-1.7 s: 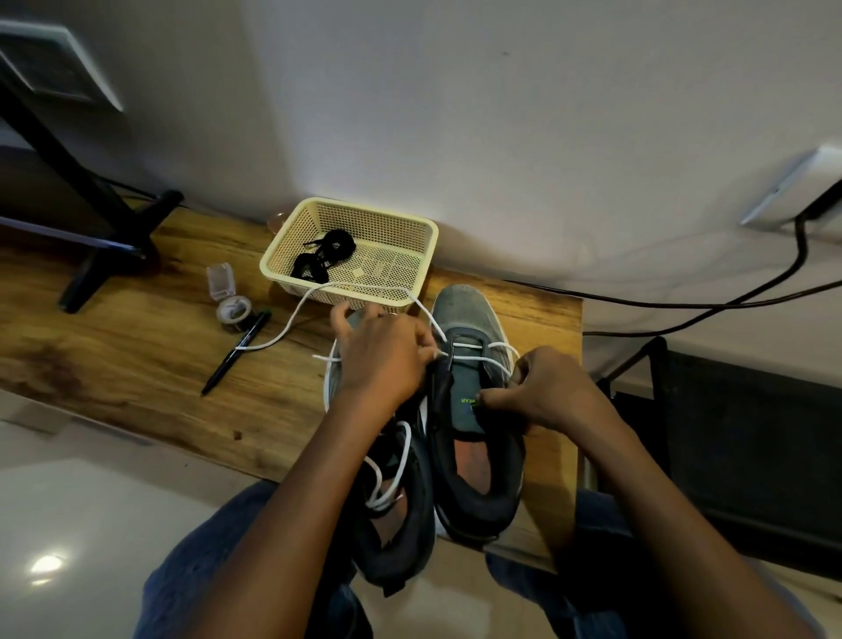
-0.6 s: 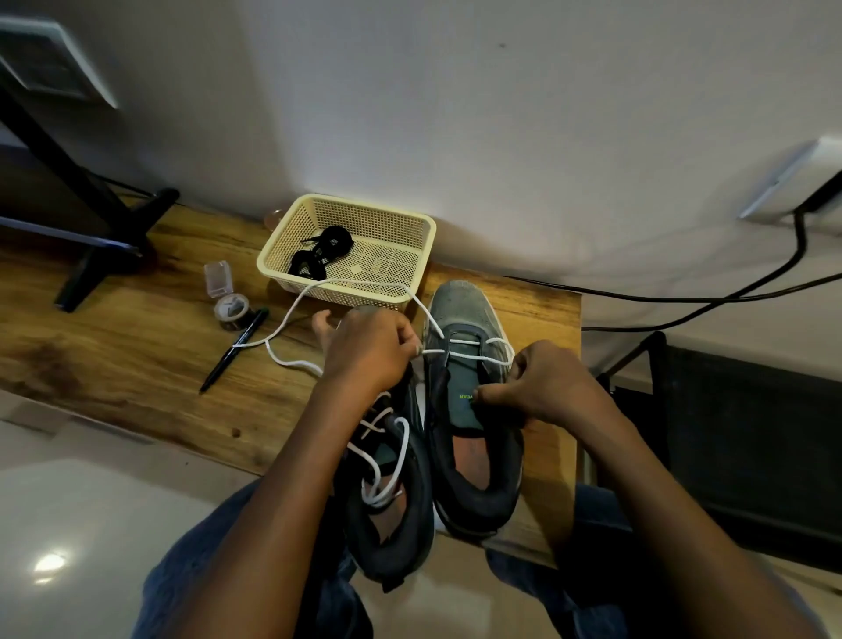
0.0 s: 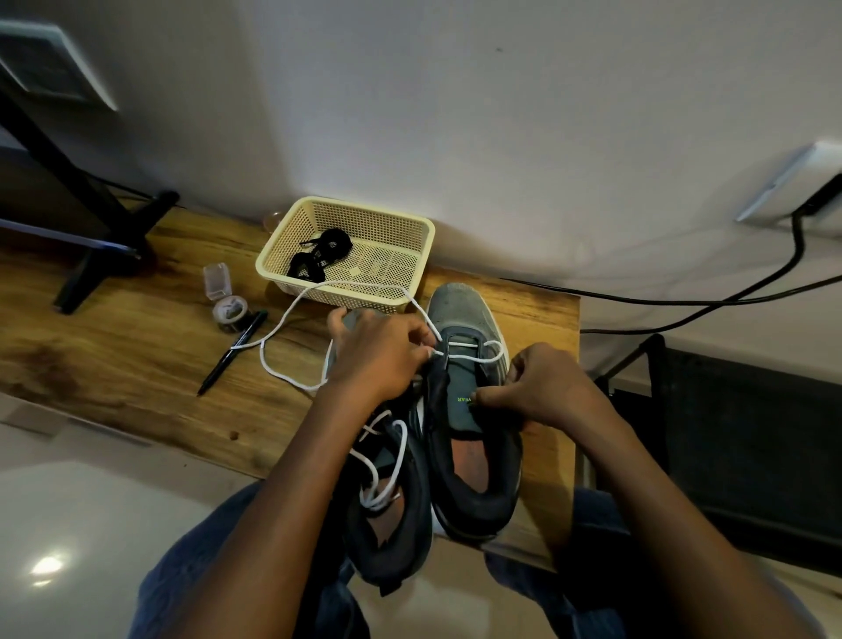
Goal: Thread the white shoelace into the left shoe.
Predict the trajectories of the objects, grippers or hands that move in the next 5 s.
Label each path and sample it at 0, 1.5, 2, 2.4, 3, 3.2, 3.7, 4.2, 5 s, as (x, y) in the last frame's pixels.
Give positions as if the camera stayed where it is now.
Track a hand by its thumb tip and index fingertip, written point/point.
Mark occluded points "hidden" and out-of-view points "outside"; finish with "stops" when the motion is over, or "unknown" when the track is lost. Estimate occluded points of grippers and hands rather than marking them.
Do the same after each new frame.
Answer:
white shoelace: (437, 348) (405, 309) (394, 323) (483, 315) (435, 346) (439, 345) (474, 343) (472, 334) (481, 338)
left hand: (429, 333)/(429, 338) (393, 318)/(400, 316) (319, 248)/(341, 235) (479, 333)/(488, 359) (405, 325)/(391, 343) (401, 317)/(381, 331) (478, 321)/(486, 299) (463, 336)/(466, 340) (478, 342)/(472, 337)
right hand: (466, 396)/(503, 385) (401, 319)/(414, 333) (435, 360)/(430, 365) (498, 270)/(475, 281) (558, 283)/(557, 271) (495, 351)/(498, 340) (481, 327)/(478, 327) (491, 336)/(474, 322) (494, 364)/(489, 344)

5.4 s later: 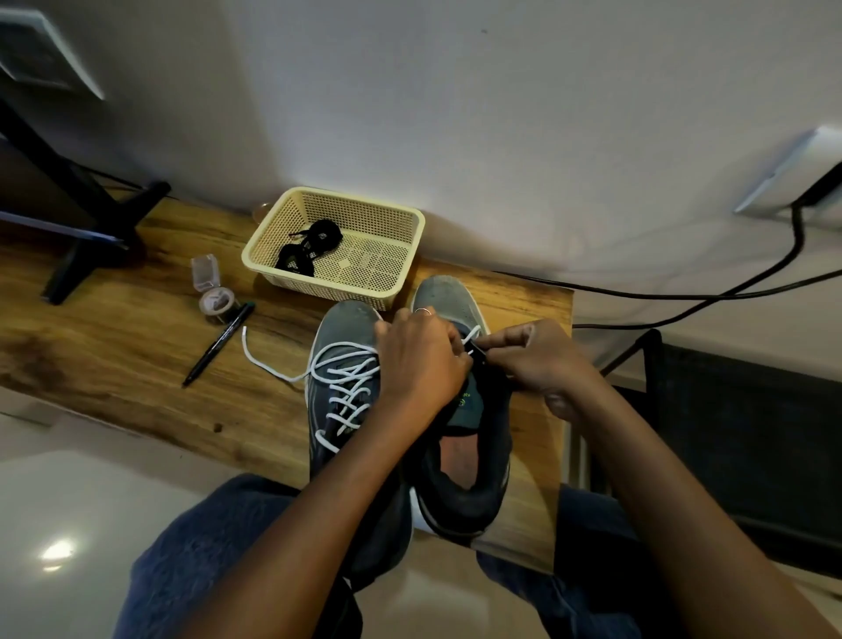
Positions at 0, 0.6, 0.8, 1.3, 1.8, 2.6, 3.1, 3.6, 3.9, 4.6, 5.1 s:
white shoelace: (471, 336) (471, 333) (470, 332) (468, 339) (464, 343) (470, 352) stops
left hand: (469, 340)/(462, 340) (472, 340)/(465, 333) (473, 342)/(466, 334) (471, 347)/(459, 347) (466, 353)/(452, 354) (472, 348)/(461, 346) (470, 348)/(463, 347) (468, 347)/(457, 344) (470, 349)/(459, 346) stops
right hand: (482, 356)/(471, 343) (477, 358)/(463, 351) (476, 361)/(464, 355) (478, 362)/(465, 352) (477, 364)/(470, 344) (470, 367)/(465, 342) (470, 370)/(471, 342) (470, 375)/(472, 342) (473, 378)/(475, 348) (480, 362)/(475, 359) (472, 369)/(469, 368)

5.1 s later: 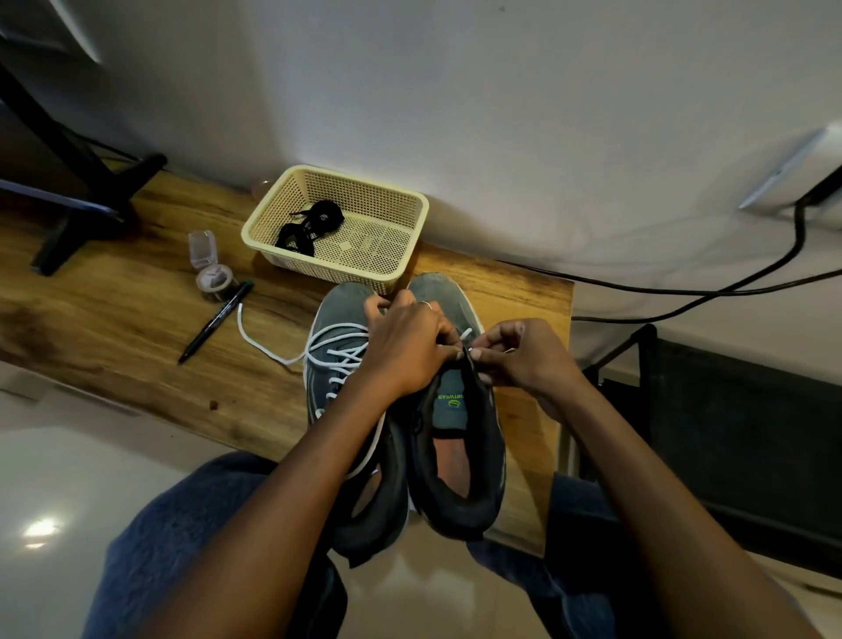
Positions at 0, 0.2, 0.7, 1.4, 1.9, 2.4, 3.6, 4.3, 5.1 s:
left hand: (467, 337)/(460, 338) (467, 337)/(462, 335) (465, 350)/(458, 327) (453, 360)/(428, 298) (453, 360)/(427, 300) (454, 362)/(427, 298) (444, 328)/(413, 345) (442, 335)/(421, 345) (423, 310)/(418, 326)
right hand: (473, 355)/(471, 354) (474, 350)/(475, 353) (491, 324)/(495, 325) (514, 324)/(512, 334) (519, 334)/(529, 338) (505, 354)/(512, 345) (486, 370)/(485, 361) (515, 345)/(509, 345) (505, 305)/(504, 316)

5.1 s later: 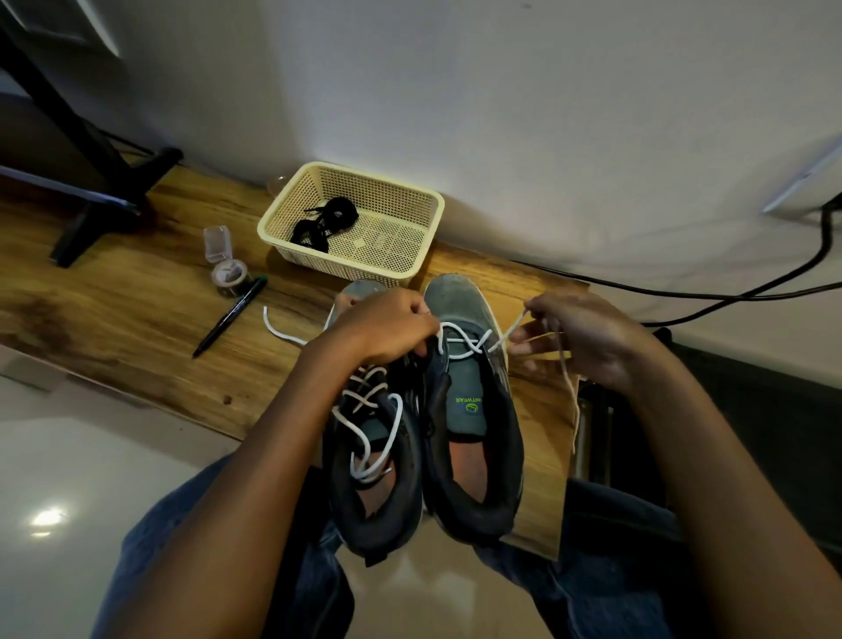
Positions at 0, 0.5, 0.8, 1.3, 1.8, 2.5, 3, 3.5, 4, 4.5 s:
white shoelace: (474, 343) (482, 338) (478, 338) (454, 321) (440, 334) (445, 336) (446, 335) (446, 335) (459, 329) (451, 335)
left hand: (439, 308)/(433, 324) (477, 351)/(426, 354) (446, 354)/(419, 358) (422, 362)/(417, 368) (421, 362)/(422, 366) (414, 353)/(429, 357) (427, 355)/(434, 359) (424, 356)/(434, 358) (437, 345)/(432, 354) (410, 287)/(410, 307)
right hand: (522, 305)/(522, 316) (598, 198)/(572, 190) (547, 231)/(511, 313) (455, 354)/(450, 345) (435, 364)/(442, 353) (447, 365)/(457, 353) (446, 358)/(475, 346) (445, 361)/(475, 354) (455, 359)/(465, 321) (492, 378)/(515, 336)

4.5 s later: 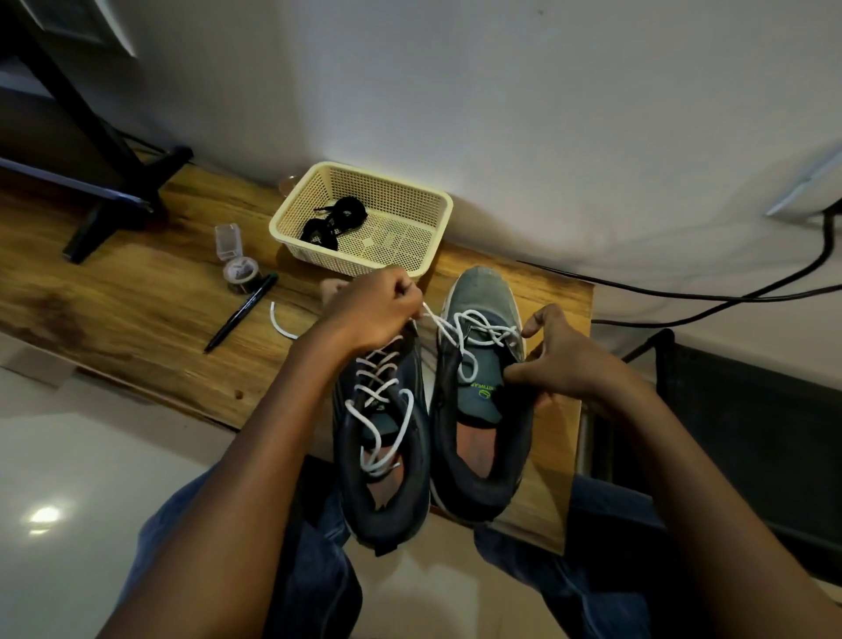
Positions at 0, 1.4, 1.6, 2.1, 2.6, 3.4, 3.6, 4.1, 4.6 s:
white shoelace: (460, 332) (459, 334) (462, 334) (459, 335) (457, 335) (464, 275) (466, 278) (449, 317) (491, 331)
left hand: (421, 285)/(421, 305) (405, 314)/(389, 323) (431, 328)/(416, 327) (405, 301)/(389, 333) (421, 309)/(411, 293) (473, 223)/(524, 223) (462, 214)/(502, 203) (410, 239)/(387, 255) (500, 300)/(507, 295)
right hand: (500, 375)/(523, 334) (498, 373)/(516, 336) (496, 375)/(514, 336) (495, 376)/(512, 337) (496, 375)/(512, 337) (462, 289)/(454, 283) (465, 296)/(461, 300) (539, 293)/(524, 283) (511, 295)/(516, 304)

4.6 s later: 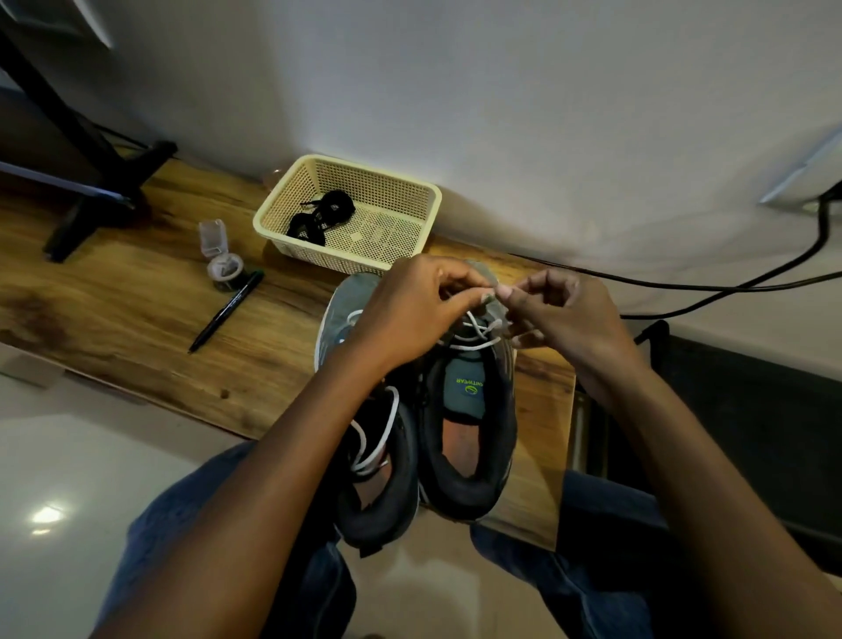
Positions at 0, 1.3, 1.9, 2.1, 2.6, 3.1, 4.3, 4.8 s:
white shoelace: (478, 325) (489, 340) (490, 342) (490, 341) (491, 340) (492, 338) (483, 333) (472, 333)
left hand: (487, 294)/(494, 288) (500, 336)/(490, 339) (504, 341)/(497, 346) (503, 339)/(496, 344) (504, 344)/(496, 347) (510, 339)/(495, 341) (470, 360)/(427, 277) (453, 309)/(417, 292)
right hand: (498, 288)/(503, 298) (512, 364)/(498, 357) (506, 364)/(499, 356) (507, 365)/(497, 355) (507, 360)/(500, 355) (515, 347)/(502, 357) (647, 278)/(639, 269) (497, 347)/(505, 350)

